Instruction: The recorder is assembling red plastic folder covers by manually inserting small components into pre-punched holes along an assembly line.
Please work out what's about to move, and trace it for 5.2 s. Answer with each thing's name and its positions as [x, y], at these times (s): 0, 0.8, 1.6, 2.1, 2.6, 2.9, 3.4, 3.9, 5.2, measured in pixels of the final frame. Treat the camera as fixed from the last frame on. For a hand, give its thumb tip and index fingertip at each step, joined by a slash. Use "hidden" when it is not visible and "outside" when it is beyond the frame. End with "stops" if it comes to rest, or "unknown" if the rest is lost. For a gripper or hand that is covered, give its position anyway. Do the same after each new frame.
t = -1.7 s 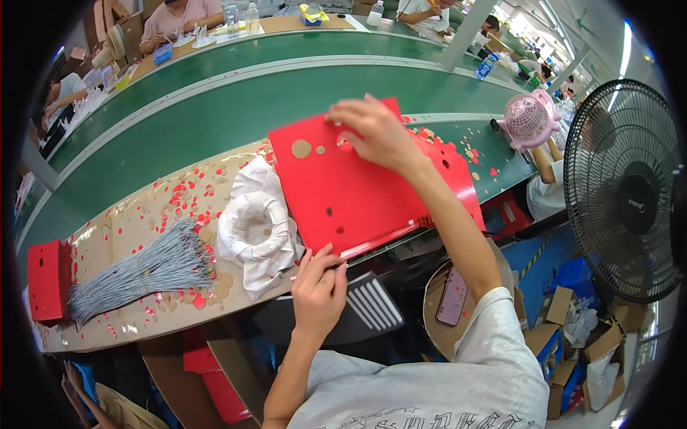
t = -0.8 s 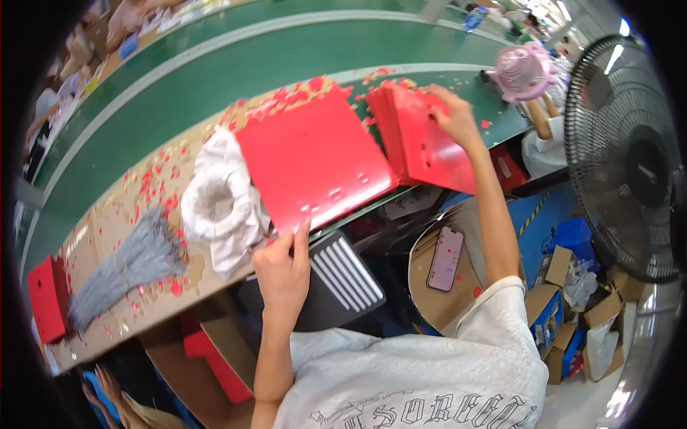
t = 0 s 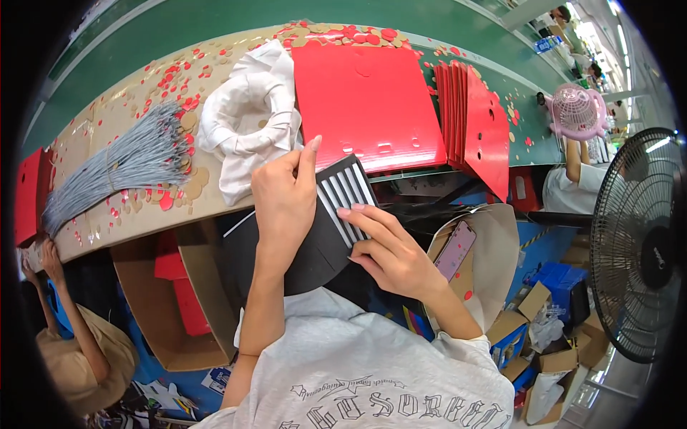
red folder cover: [367, 107] [367, 107] [367, 107] [367, 107] [371, 101] [380, 88] [486, 41] [475, 135] [492, 134]
black adhesive pad sheet with white stripes: [313, 227] [327, 238] [323, 233] [322, 228] [318, 232] [329, 239] [348, 274] [341, 274] [305, 227]
left hand: [314, 140]/[305, 173] [352, 186]/[331, 191] [360, 186]/[341, 193] [362, 184]/[343, 185] [362, 182]/[346, 188] [357, 186]/[341, 194] [355, 216]/[351, 223] [348, 202]/[330, 224] [310, 183]/[307, 193]
right hand: [357, 258]/[361, 249] [363, 131]/[363, 125] [350, 112]/[347, 95] [368, 74]/[368, 51] [379, 49]/[372, 17] [396, 31]/[394, 10] [544, 10]/outside [490, 112]/[489, 94] [360, 221]/[337, 200]

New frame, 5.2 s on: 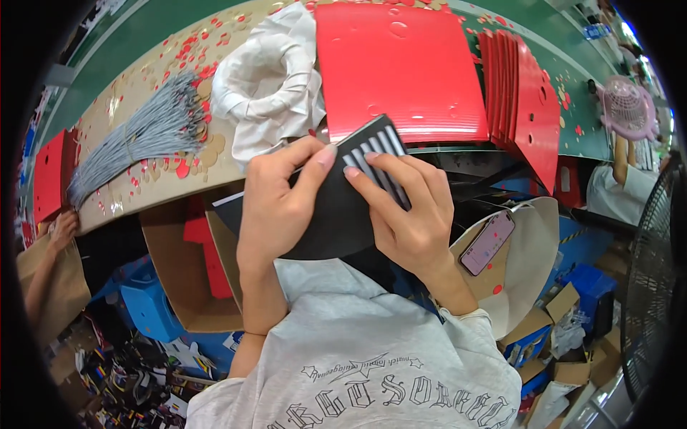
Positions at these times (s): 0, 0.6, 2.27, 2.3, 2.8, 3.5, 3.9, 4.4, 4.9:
red folder cover: [397, 73] [397, 73] [397, 73] [397, 73] [397, 73] [397, 73] [397, 73] [397, 73] [407, 62]
black adhesive pad sheet with white stripes: [322, 198] [327, 223] [382, 209] [387, 209] [385, 205] [379, 203] [376, 200] [370, 200] [369, 198]
left hand: [327, 151]/[326, 161] [346, 169]/[334, 184] [381, 173]/[370, 174] [384, 170]/[373, 172] [372, 168]/[365, 169] [370, 165]/[362, 157] [380, 169]/[373, 166] [363, 163]/[356, 163] [364, 164]/[357, 169]
right hand: [384, 196]/[357, 171] [364, 200]/[357, 182] [376, 91]/[378, 87] [377, 89]/[379, 84] [361, 90]/[365, 82] [364, 111]/[359, 92] [441, 74]/[441, 59] [385, 33]/[390, 13] [388, 15]/outside

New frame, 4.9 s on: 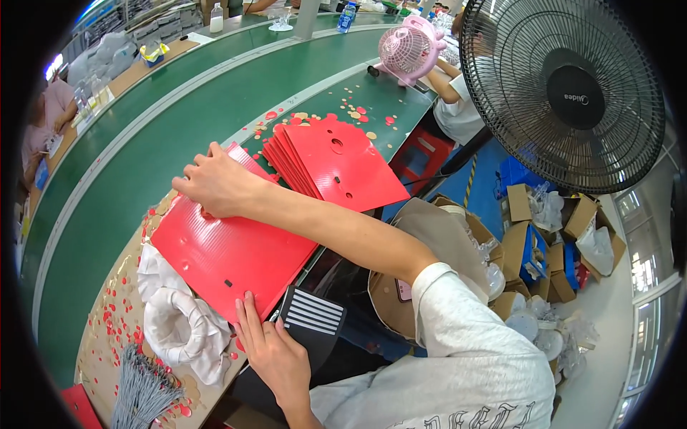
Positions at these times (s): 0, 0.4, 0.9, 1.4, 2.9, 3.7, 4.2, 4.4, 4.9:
red folder cover: [236, 236] [226, 232] [336, 113] [345, 162] [335, 170] stops
black adhesive pad sheet with white stripes: [298, 338] [304, 343] [308, 364] [316, 361] [288, 360] [287, 352] [288, 347] stops
left hand: [275, 323]/[275, 329] [273, 328]/[274, 336] [256, 361]/[263, 367] [273, 353]/[279, 362] [281, 324]/[271, 328] [290, 317]/[278, 319] [287, 316]/[276, 317] [289, 312]/[276, 313] [289, 311]/[277, 312]
right hand: [200, 205]/[191, 188] [189, 201]/[187, 190] [319, 87]/[304, 74] [334, 140]/[317, 131] [247, 277]/[242, 273] [238, 277]/[228, 269] [230, 236]/[219, 219] [217, 213]/[208, 201] [220, 207]/[202, 188]

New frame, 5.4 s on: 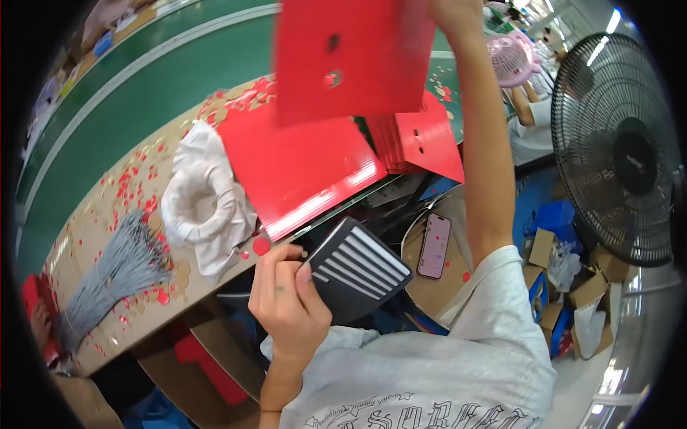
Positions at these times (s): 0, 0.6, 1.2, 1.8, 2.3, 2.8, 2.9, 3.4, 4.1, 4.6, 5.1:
red folder cover: [354, 48] [423, 130] stops
red folder cover: [301, 166] [301, 166] [301, 166] [301, 166] [301, 166] [301, 166] [301, 166] [301, 156] [303, 144] [308, 147] [366, 75]
black adhesive pad sheet with white stripes: [338, 277] [345, 269] [310, 277] [308, 280] [309, 274] [310, 270] [304, 269] [301, 271] [302, 271] [302, 269] [337, 275]
left hand: [305, 263]/[300, 268] [304, 239]/[305, 250] [300, 229]/[299, 242] [296, 238]/[292, 247] [319, 238]/[308, 247] [325, 238]/[313, 245] [321, 236]/[309, 240] [325, 234]/[312, 239] [329, 232]/[319, 238] [322, 229]/[313, 228] [310, 250]/[308, 255]
right hand: outside [426, 104]/[417, 87] [336, 262]/[326, 252] [326, 268]/[321, 255] [292, 180]/[287, 174] [305, 142]/[299, 122] [303, 138]/[296, 122] [296, 105]/[290, 86] [295, 97]/[284, 71] [303, 91]/[294, 76] outside

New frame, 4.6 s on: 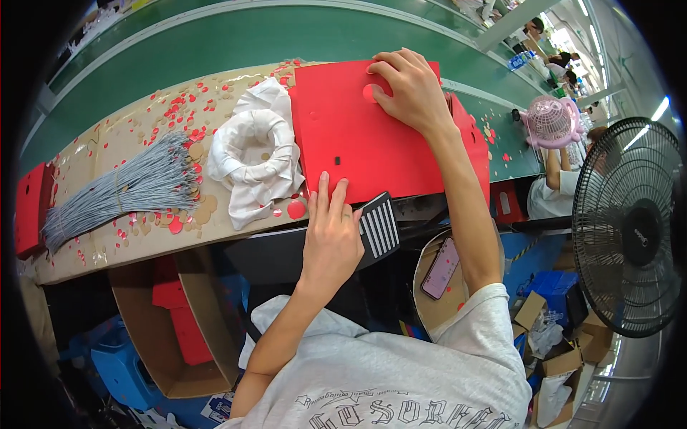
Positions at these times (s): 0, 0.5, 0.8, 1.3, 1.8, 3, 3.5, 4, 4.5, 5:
red folder cover: [367, 134] [443, 89] [482, 140] [468, 156] [474, 159] stops
red folder cover: hidden [357, 138] [357, 138] [357, 138] [357, 138] [357, 138] [357, 138] [361, 123] [366, 113] [383, 97]
black adhesive pad sheet with white stripes: [322, 245] [362, 257] [367, 253] [364, 245] [323, 253] [328, 239] [323, 237] [312, 242] [322, 237] [336, 238]
left hand: [354, 213]/[345, 210] [345, 224]/[341, 229] [338, 214]/[332, 229] [343, 210]/[341, 218] [317, 199]/[312, 214] [351, 202]/[339, 202] [346, 199]/[338, 196] [352, 201]/[342, 201] [351, 199]/[342, 200] [346, 205]/[340, 206]
right hand: [376, 84]/[373, 68] [471, 30]/[475, 7] [487, 119]/[484, 106] [469, 138]/[466, 119] [344, 246]/[346, 232] [335, 144]/[335, 137] [355, 116]/[359, 104] [370, 84]/[369, 62] [377, 66]/[379, 47] [410, 45]/[417, 28]

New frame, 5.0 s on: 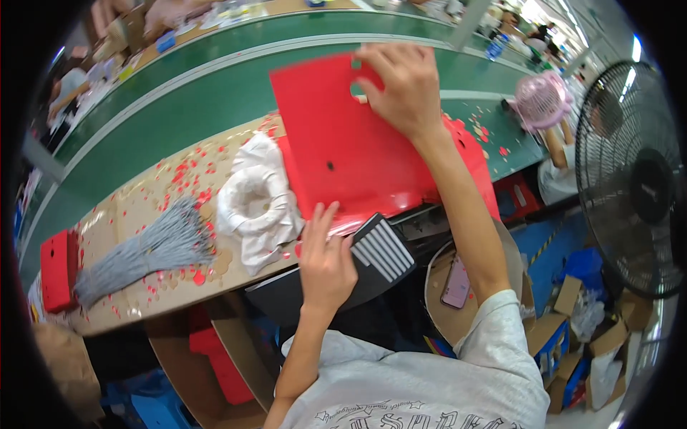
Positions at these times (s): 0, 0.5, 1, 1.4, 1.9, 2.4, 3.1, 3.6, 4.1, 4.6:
red folder cover: [352, 134] [470, 160] [476, 159] [469, 147] [464, 156] stops
black adhesive pad sheet with white stripes: [343, 270] [368, 276] [368, 294] [362, 290] [357, 292] [277, 340] [281, 311] [289, 303] [305, 288] [333, 279]
left hand: [347, 238]/[343, 239] [338, 236]/[343, 239] [359, 241]/[353, 238] [368, 232]/[365, 234] [359, 236]/[355, 244] [281, 274]/[278, 278] [262, 268]/[260, 274] [277, 262]/[277, 272] [272, 256]/[271, 268] [343, 260]/[335, 260]
right hand: [370, 74]/[370, 56] [466, 137]/[461, 121] [494, 141]/[489, 130] [493, 158]/[477, 165] [498, 148]/[504, 146] [318, 310]/[291, 270] [320, 293]/[301, 288] [322, 297]/[324, 287] [328, 286]/[330, 277] [331, 192]/[333, 190]

